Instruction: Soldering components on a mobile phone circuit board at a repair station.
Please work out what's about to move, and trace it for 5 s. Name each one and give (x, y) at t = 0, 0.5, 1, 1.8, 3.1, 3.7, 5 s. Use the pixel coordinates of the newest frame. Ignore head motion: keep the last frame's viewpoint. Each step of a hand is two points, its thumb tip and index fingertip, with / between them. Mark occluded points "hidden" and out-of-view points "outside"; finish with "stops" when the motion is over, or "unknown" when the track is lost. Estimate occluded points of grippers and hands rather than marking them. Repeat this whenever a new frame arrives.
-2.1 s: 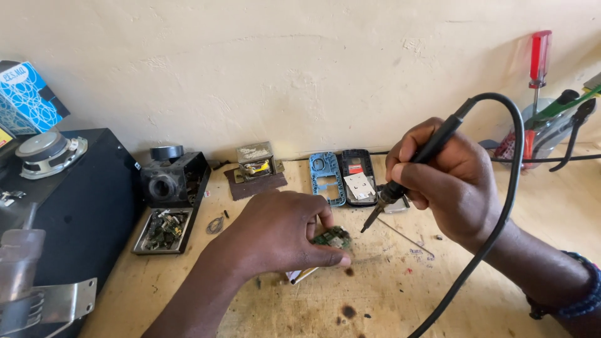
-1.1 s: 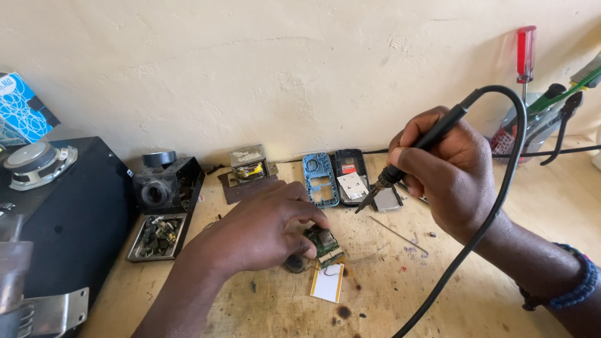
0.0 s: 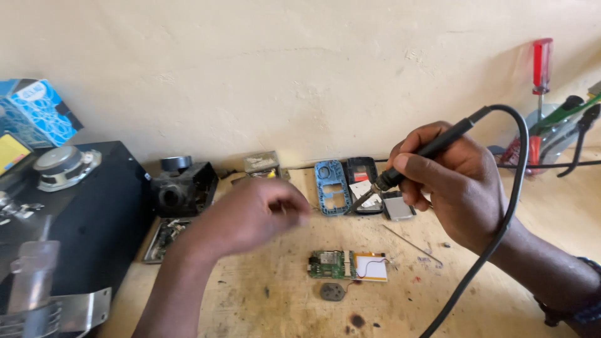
black soldering iron: (413, 161) (312, 150) (310, 154) (336, 146) (505, 133) (460, 128) (345, 198)
left hand: (307, 220)/(311, 216) (247, 194)/(260, 201) (246, 197)/(261, 198) (245, 196)/(261, 198) (274, 195)/(278, 196) (314, 266)/(326, 244) (306, 272)/(313, 251)
right hand: (399, 159)/(403, 160) (303, 153)/(301, 149) (300, 161)/(298, 157) (331, 147)/(325, 143) (495, 131)/(511, 120) (463, 127)/(463, 102) (346, 215)/(342, 193)

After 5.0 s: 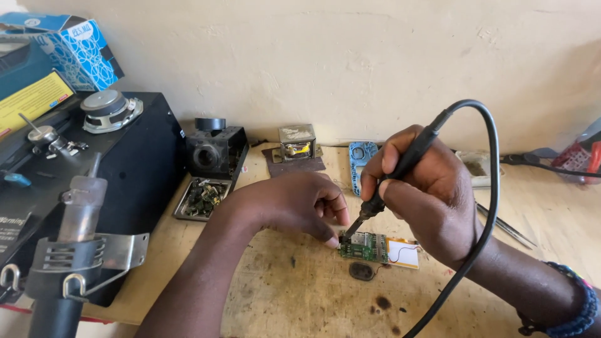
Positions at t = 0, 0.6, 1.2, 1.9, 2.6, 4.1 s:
black soldering iron: (393, 177) (386, 186) (384, 187) (383, 190) (385, 190) (382, 194)
right hand: (391, 195)/(392, 171) (382, 201)/(379, 179) (377, 197)/(377, 179) (371, 196)/(374, 183) (372, 195)/(377, 183) (369, 203)/(373, 194)

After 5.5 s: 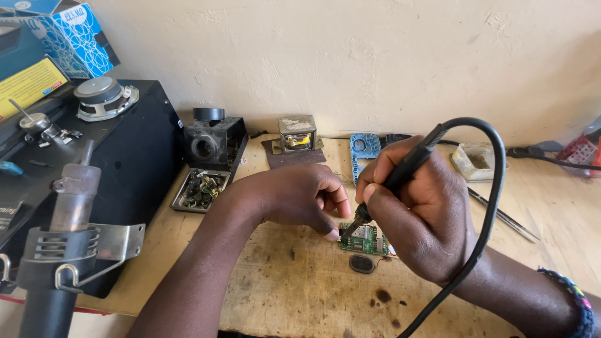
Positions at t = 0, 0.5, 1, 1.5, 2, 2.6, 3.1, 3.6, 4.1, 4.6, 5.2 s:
black soldering iron: (389, 184) (389, 186) (385, 193) (382, 193) (403, 182) (390, 188) (387, 191) (397, 188) (391, 189) (387, 190) (396, 182)
right hand: (374, 188)/(379, 177) (375, 189)/(379, 180) (370, 199)/(373, 194) (367, 200)/(370, 196) (384, 185)/(394, 175) (372, 193)/(379, 184) (372, 199)/(375, 191) (380, 190)/(388, 181) (376, 194)/(381, 183) (372, 197)/(376, 187) (380, 185)/(386, 174)

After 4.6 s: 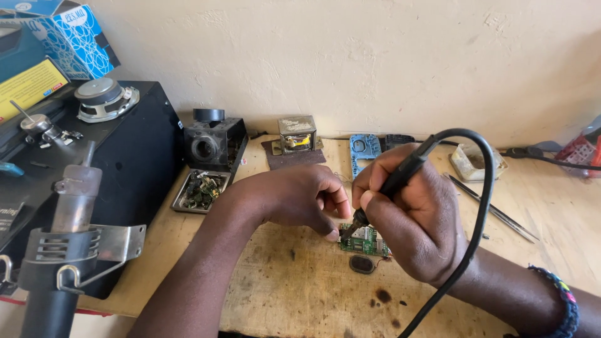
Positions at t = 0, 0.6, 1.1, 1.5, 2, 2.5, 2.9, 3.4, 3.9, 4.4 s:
black soldering iron: (386, 190) (395, 181) (389, 185) (383, 188) (399, 179) (393, 183) (391, 185) (387, 193) (497, 113) (454, 145)
green phone circuit board with attached screen and speaker: (365, 241) (365, 241) (365, 241) (365, 241) (365, 241) (365, 241) (365, 241) (365, 241) (367, 240) (370, 226)
left hand: (335, 239)/(347, 224) (334, 239)/(344, 222) (335, 239)/(345, 223) (333, 238)/(345, 224) (336, 241)/(345, 223) (334, 240)/(344, 223) (334, 241)/(344, 222) (337, 241)/(344, 225) (344, 251)/(353, 222) (349, 228)/(363, 209)
right hand: (371, 197)/(376, 187) (379, 185)/(385, 174) (374, 192)/(379, 182) (370, 195)/(373, 189) (383, 184)/(389, 173) (376, 188)/(383, 178) (374, 190)/(381, 180) (372, 201)/(376, 194) (485, 115)/(508, 101) (417, 152)/(420, 131)

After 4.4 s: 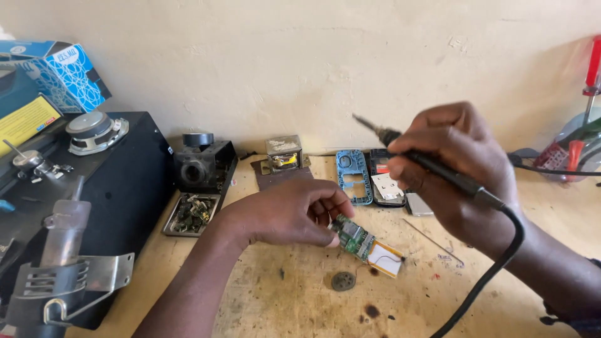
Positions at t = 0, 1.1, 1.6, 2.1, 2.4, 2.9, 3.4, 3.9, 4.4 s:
green phone circuit board with attached screen and speaker: (356, 239) (370, 223) (374, 234) (375, 239) (375, 239) (375, 240) (374, 241) (374, 242) (376, 236)
left hand: (335, 243)/(349, 223) (349, 201)/(362, 190) (352, 208)/(366, 198) (353, 212)/(367, 203) (354, 213)/(368, 204) (353, 214)/(368, 204) (354, 215)/(368, 205) (355, 215)/(369, 205) (352, 212)/(374, 192)
right hand: (391, 168)/(392, 148) (400, 170)/(395, 156) (400, 171)/(393, 159) (402, 171)/(395, 157) (399, 170)/(395, 157) (402, 170)/(394, 157) (401, 169)/(394, 157) (402, 168)/(395, 155) (406, 165)/(400, 150)

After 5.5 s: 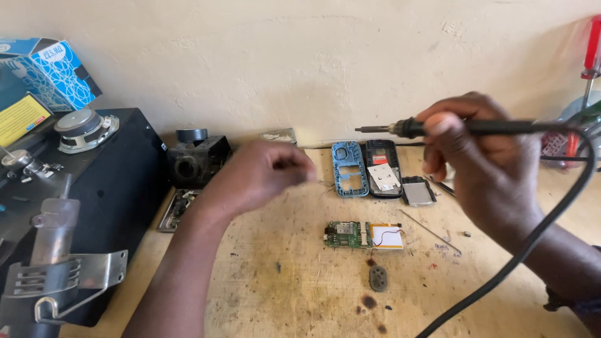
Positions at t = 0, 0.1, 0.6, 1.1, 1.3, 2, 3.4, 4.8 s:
black soldering iron: (449, 128) (459, 114) (454, 114) (444, 123) (439, 125) (357, 207) (370, 188) (459, 134)
green phone circuit board with attached screen and speaker: (351, 235) (351, 235) (351, 235) (351, 235) (351, 235) (351, 235) (351, 235) (353, 217)
short piece of solder wire: (325, 187) (325, 187) (325, 187) (323, 202) (324, 208) (308, 205) (342, 203) (325, 226)
left hand: (312, 175)/(316, 174) (310, 164)/(311, 163) (319, 192)/(307, 197) (324, 209)/(321, 205) (323, 215)/(325, 208) (305, 203)/(302, 211) (350, 211)/(338, 223) (315, 234)/(310, 228)
right hand: (435, 121)/(427, 123) (472, 91)/(441, 117) (469, 85)/(436, 114) (455, 99)/(425, 126) (443, 109)/(419, 128) (345, 247)/(338, 218) (357, 211)/(346, 203) (416, 145)/(415, 132)

